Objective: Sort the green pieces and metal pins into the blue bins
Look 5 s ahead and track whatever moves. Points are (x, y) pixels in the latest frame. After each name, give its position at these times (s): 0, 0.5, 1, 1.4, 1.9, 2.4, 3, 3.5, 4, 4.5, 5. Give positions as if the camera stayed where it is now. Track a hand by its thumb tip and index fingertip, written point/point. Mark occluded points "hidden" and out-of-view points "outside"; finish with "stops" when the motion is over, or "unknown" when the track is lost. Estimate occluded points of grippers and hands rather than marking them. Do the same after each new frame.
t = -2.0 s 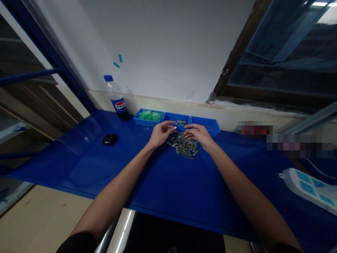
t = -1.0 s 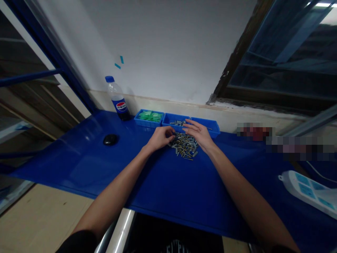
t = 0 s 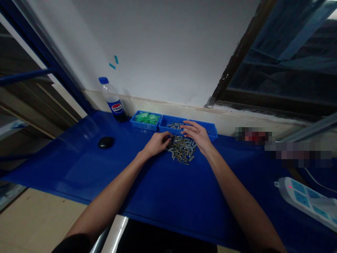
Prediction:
grey wall plug: hidden hidden hidden hidden hidden hidden (166, 140) (173, 138) (174, 139) (176, 139) hidden
left hand: (171, 140)/(173, 139) (167, 143)/(170, 139) (172, 136)/(172, 132) (176, 141)/(174, 132) (175, 141)/(175, 132) (171, 140)/(172, 138) (167, 142)/(166, 142) (174, 140)/(173, 138) (175, 141)/(174, 139) (174, 143)/(175, 139) (168, 143)/(171, 144)
right hand: (184, 130)/(183, 123) (187, 129)/(186, 126) (183, 134)/(182, 132) (177, 138)/(176, 134) (177, 138)/(176, 135) (178, 138)/(178, 135) (182, 135)/(180, 129) (178, 140)/(176, 136) (177, 140)/(176, 137) (178, 139)/(178, 137) (180, 135)/(181, 125)

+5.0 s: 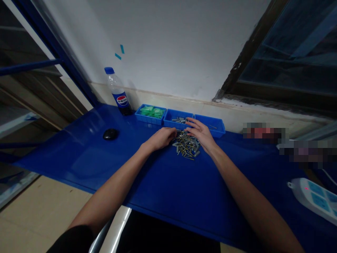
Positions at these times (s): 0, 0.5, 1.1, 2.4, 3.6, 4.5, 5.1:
left hand: (173, 137)/(175, 138) (176, 131)/(179, 126) (178, 132)/(180, 125) (177, 132)/(179, 129) (175, 134)/(181, 133) (183, 133)/(183, 128) (180, 136)/(180, 131)
right hand: (186, 129)/(186, 119) (185, 131)/(184, 130) (184, 133)/(183, 130) (187, 130)/(185, 129) (205, 120)/(204, 120) (189, 127)/(188, 129) (187, 130)/(188, 125)

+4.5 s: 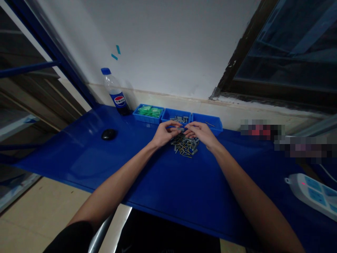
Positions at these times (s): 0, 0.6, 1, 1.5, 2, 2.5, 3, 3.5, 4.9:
grey wall plug: hidden hidden hidden (179, 130) (181, 130) (186, 127) hidden hidden hidden
left hand: (181, 131)/(181, 126) (178, 134)/(178, 130) (171, 144)/(174, 141) (177, 131)/(176, 129) (180, 131)/(178, 128) (179, 138)/(178, 136) (174, 149)/(175, 145) (171, 143)/(175, 141) (184, 141)/(188, 142)
right hand: (186, 126)/(186, 127) (185, 128)/(185, 124) (188, 124)/(187, 118) (185, 128)/(184, 126) (182, 131)/(181, 128) (184, 129)/(185, 124) (188, 125)/(187, 119) (189, 125)/(188, 121) (198, 139)/(195, 138)

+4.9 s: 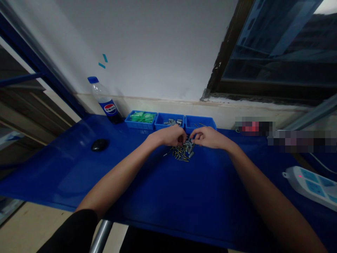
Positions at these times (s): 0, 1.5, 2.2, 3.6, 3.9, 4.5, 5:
left hand: (179, 145)/(183, 146) (173, 141)/(178, 137) (174, 134)/(179, 133) (168, 138)/(173, 137) (169, 138)/(174, 138) (171, 134)/(176, 133) (181, 132)/(183, 128)
right hand: (193, 142)/(190, 141) (192, 143)/(190, 141) (191, 142)/(189, 141) (199, 122)/(200, 121) (197, 124)/(197, 123) (195, 126)/(195, 125) (188, 131)/(188, 131)

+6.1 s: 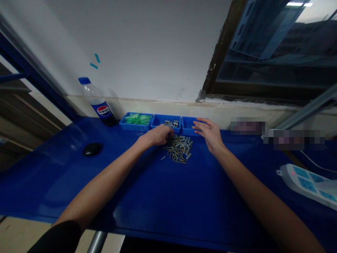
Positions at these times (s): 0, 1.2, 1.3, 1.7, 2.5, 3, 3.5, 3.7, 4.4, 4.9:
metal pin: (163, 157) (163, 157) (163, 157) (163, 157) (163, 157) (163, 157) (163, 158) (165, 153) (176, 134) (182, 131)
left hand: (164, 141)/(171, 139) (181, 128)/(181, 124) (182, 128)/(182, 125) (163, 143)/(169, 140) (171, 134)/(177, 130) (178, 135)/(182, 130) (164, 158)/(173, 147) (161, 153)/(171, 147) (174, 133)/(180, 130) (180, 131)/(179, 128)
right hand: (195, 124)/(196, 120) (186, 130)/(186, 130) (186, 130)/(186, 129) (196, 124)/(197, 123) (189, 128)/(188, 128) (184, 132)/(183, 133) (196, 123)/(193, 122) (194, 123)/(192, 124) (187, 128)/(185, 129) (184, 133)/(184, 131)

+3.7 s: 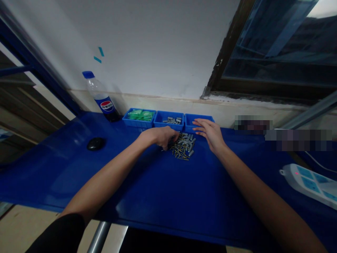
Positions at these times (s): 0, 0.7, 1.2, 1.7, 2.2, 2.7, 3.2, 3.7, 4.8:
metal pin: (168, 149) (179, 131) (185, 128) hidden hidden hidden hidden hidden hidden
metal pin: hidden hidden hidden hidden hidden (177, 126) (186, 127) hidden hidden
left hand: (164, 150)/(174, 144) (177, 130)/(183, 127) (183, 127)/(182, 125) (170, 138)/(174, 135) (166, 138)/(175, 138) (173, 130)/(178, 128) (182, 128)/(183, 124) (167, 141)/(174, 137) (182, 129)/(182, 128)
right hand: (197, 121)/(195, 121) (190, 125)/(189, 126) (188, 130)/(187, 128) (198, 122)/(198, 120) (197, 123)/(197, 121) (195, 125)/(194, 123) (189, 128)/(189, 127) (197, 123)/(198, 121) (188, 128)/(187, 127)

